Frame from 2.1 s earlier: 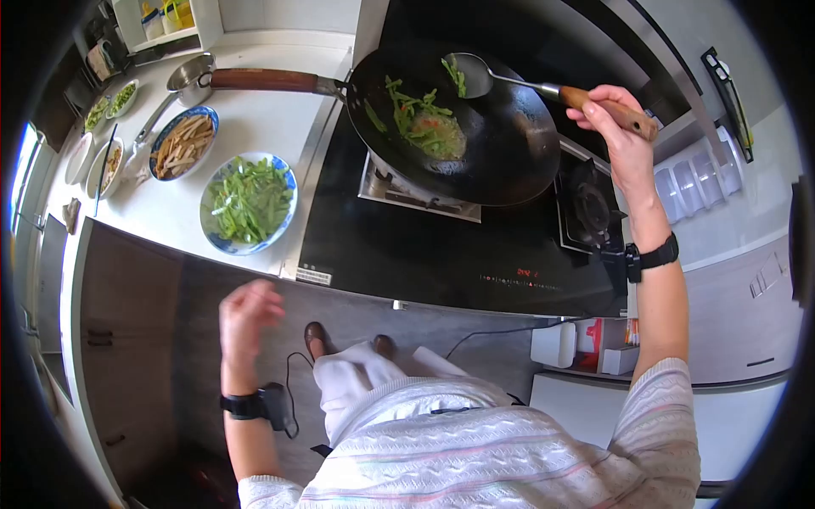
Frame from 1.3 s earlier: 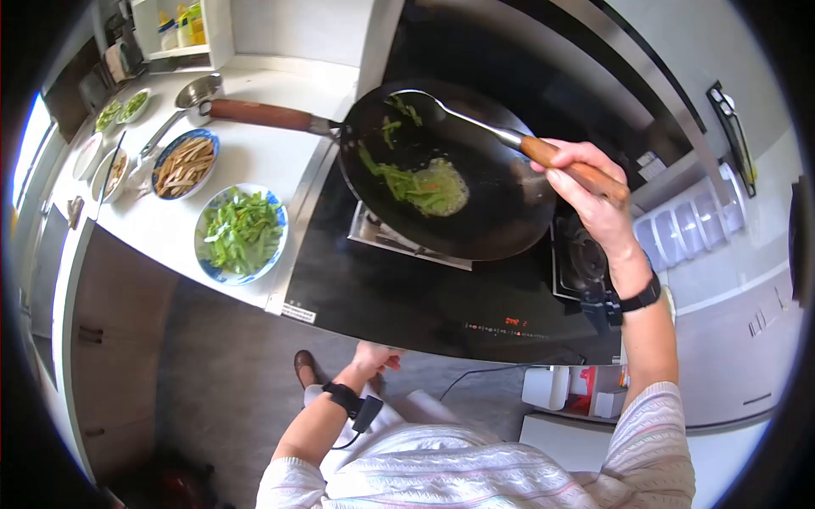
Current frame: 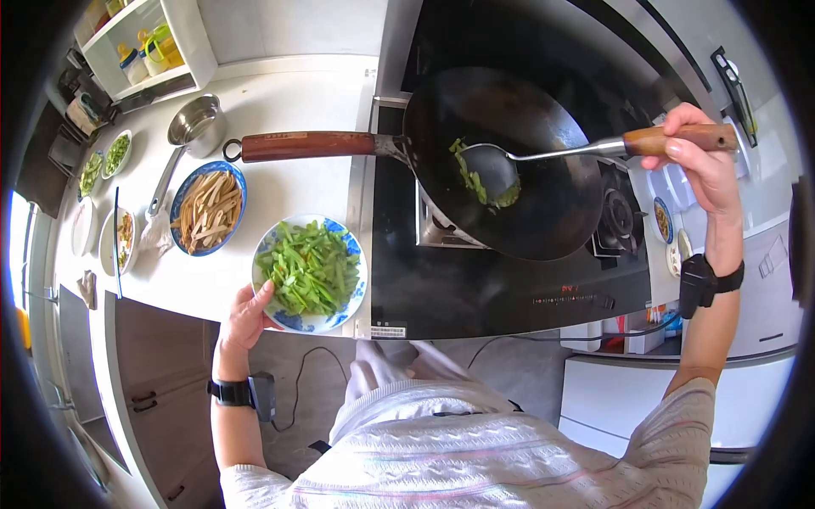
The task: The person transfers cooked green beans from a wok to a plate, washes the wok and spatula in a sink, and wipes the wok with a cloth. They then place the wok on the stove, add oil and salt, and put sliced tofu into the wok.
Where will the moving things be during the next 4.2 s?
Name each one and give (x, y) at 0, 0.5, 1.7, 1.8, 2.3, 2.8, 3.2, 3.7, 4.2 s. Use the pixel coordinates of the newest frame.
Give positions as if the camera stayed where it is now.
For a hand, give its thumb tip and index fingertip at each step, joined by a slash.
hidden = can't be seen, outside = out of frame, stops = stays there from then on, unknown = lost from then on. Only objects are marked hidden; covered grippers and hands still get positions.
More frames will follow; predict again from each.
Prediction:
metal spatula with wooden handle: (592, 149) (633, 145) (551, 237) (555, 244) (595, 154) (603, 172) (598, 138) (548, 130) (514, 117)
blue-and-white floral plate of green beans: (309, 274) (330, 279) (350, 269) (346, 269) (347, 266) (354, 266) (354, 264) (355, 255) (351, 262)
portion of cooked green beans: (484, 182) (471, 176) (471, 176) (471, 176) (471, 176) (478, 194) (472, 188) (444, 193) (400, 196)
left hand: (269, 284)/(282, 283) (274, 292)/(283, 280) (287, 277)/(302, 264) (284, 277)/(302, 267) (286, 278)/(300, 264) (287, 283)/(301, 269) (287, 287)/(297, 274) (288, 290)/(300, 281) (292, 283)/(300, 271)
right hand: (673, 142)/(668, 129) (690, 123)/(684, 121) (701, 274)/(694, 255) (702, 317)/(703, 292) (685, 190)/(681, 178) (669, 208)/(672, 199) (661, 149)/(656, 134) (603, 91)/(596, 90) (581, 67)/(573, 69)

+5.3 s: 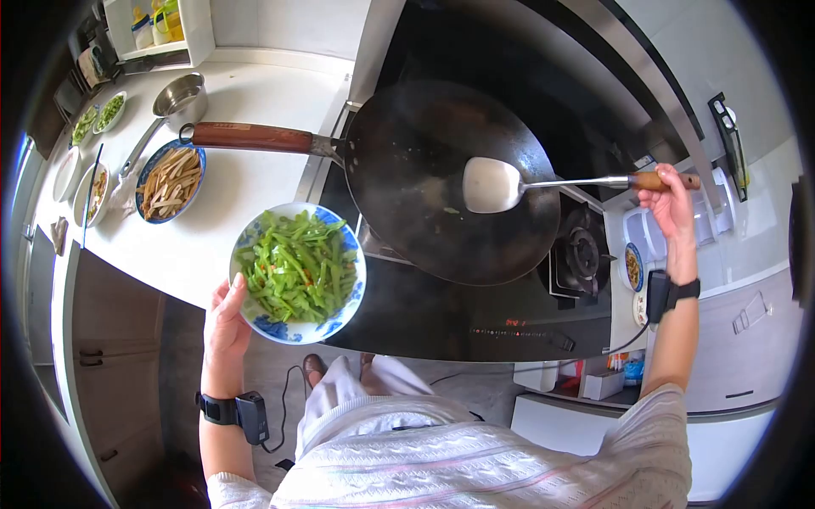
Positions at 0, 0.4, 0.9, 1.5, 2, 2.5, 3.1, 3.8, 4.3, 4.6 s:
metal spatula with wooden handle: (586, 182) (514, 171) (515, 162) (597, 182) (533, 130) (535, 145) (521, 135) (549, 219) (572, 162) (517, 166)
right hand: (664, 172)/(657, 166) (585, 142)/(577, 141) (682, 176)/(668, 158) (669, 153)/(659, 153) (611, 152)/(608, 144) (618, 119)/(605, 113) (568, 115)/(564, 104) (719, 329)/(724, 238) (639, 133)/(631, 129) (586, 133)/(578, 132)

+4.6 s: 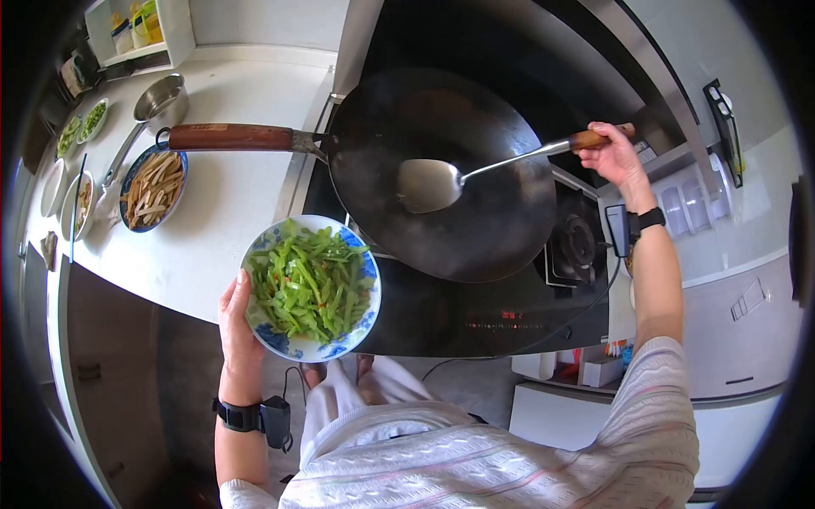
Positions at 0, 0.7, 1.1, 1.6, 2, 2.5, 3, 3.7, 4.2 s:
metal spatula with wooden handle: (522, 157) (535, 230) (475, 162) (307, 170) (118, 159) stops
blue-and-white floral plate of green beans: (311, 289) (312, 285) (307, 284) (331, 290) (355, 283) (410, 253) (432, 245) (439, 247) (439, 247)
left hand: (242, 273)/(264, 266) (234, 272)/(258, 265) (244, 267)/(267, 259) (287, 250)/(302, 255) (298, 243)/(320, 245) (357, 219)/(373, 227) (392, 217)/(399, 221) (231, 246)/(247, 243) (91, 187)/(95, 181)
right hand: (599, 126)/(589, 124) (716, 362)/(720, 336) (574, 226)/(580, 219) (327, 197)/(312, 176) (537, 256)/(533, 262) (530, 285)/(513, 280) (551, 266)/(536, 265) (401, 312)/(392, 310) (121, 210)/(120, 220)

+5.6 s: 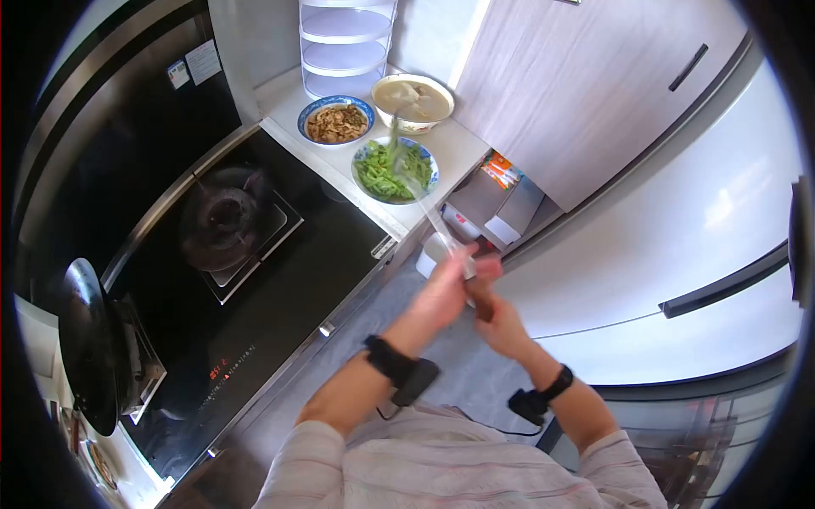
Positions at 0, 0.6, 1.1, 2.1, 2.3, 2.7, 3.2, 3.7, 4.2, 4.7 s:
black wok with wooden handle: (89, 346) (89, 346) (89, 346) (89, 346) (107, 343) (93, 342) (80, 368) hidden hidden hidden
metal spatula with wooden handle: (436, 219) (446, 211) (469, 247) (145, 385) (119, 402) (114, 399) (105, 436) hidden hidden hidden
left hand: (442, 249)/(469, 246) (428, 237)/(479, 237) (435, 257)/(475, 247) unknown
right hand: (476, 314)/(478, 307) (481, 300)/(480, 285) (478, 314)/(480, 307) (181, 474)/(184, 468) (142, 477)/(148, 474) (141, 477)/(145, 475) outside/(144, 504) unknown

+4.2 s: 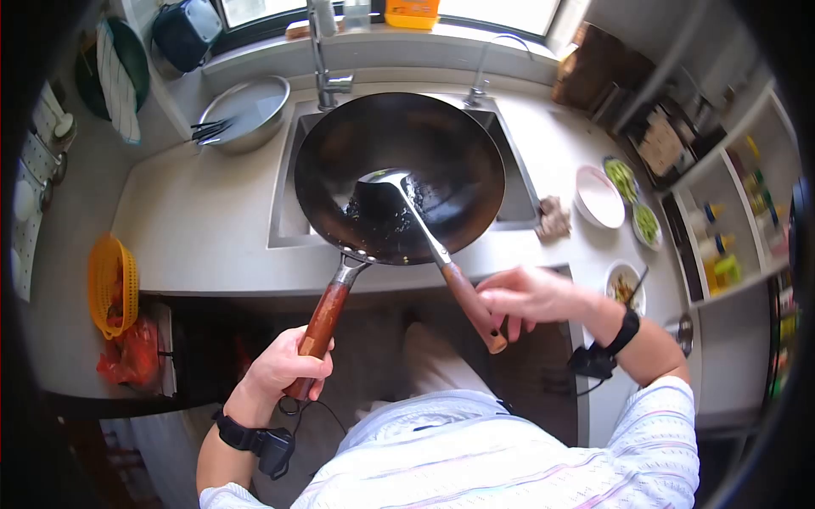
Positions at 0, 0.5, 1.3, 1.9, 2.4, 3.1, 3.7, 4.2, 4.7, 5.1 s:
black wok with wooden handle: (400, 178) (363, 173) (364, 184) (357, 174) (371, 171) (363, 172) (362, 173) (372, 178) (374, 185) (376, 187)
metal spatula with wooden handle: (437, 249) (400, 184) (390, 189) (397, 160) (412, 89) (475, 160) (474, 185) (425, 166) (410, 156) (391, 192)
chrome faucet lever: (346, 79) (352, 64) (358, 59) stops
left hand: (329, 371)/(329, 349) (335, 288)/(334, 281) (310, 287)/(314, 282) (293, 289)/(292, 281) (306, 307)/(306, 296) (315, 309)/(316, 293) (317, 306)/(315, 290) (306, 305)/(308, 292) (304, 304)/(307, 294) (301, 299)/(305, 290)
right hand: (485, 297)/(485, 310) (385, 60)/(362, 54) (421, 227)/(429, 229) (440, 185)/(438, 173) (441, 83)/(442, 78) (533, 130)/(528, 142) (540, 162)/(533, 172) (479, 142)/(473, 154) (458, 154)/(453, 156) (409, 73)/(406, 71)

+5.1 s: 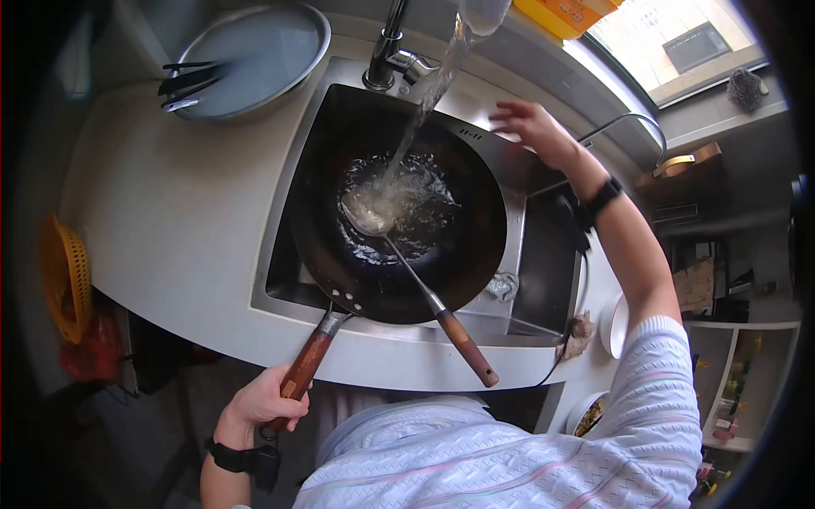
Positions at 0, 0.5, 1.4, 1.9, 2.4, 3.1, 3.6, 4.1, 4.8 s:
black wok with wooden handle: (399, 214) (395, 227) (410, 242) (409, 247) (411, 243) (413, 237) (437, 216) (456, 249) (487, 231)
metal spatula with wooden handle: (427, 293) (426, 297) (508, 353) (509, 376) (510, 382) (499, 270) (565, 308) (598, 352) (581, 329)
right hand: (503, 122)/(495, 108) (524, 314)/(494, 269) (581, 380)/(573, 362) (576, 404)/(571, 390) (585, 412)/(582, 399) (532, 287)/(528, 277) (557, 355)/(566, 351) (557, 395)/(560, 393) (586, 352)/(589, 344)

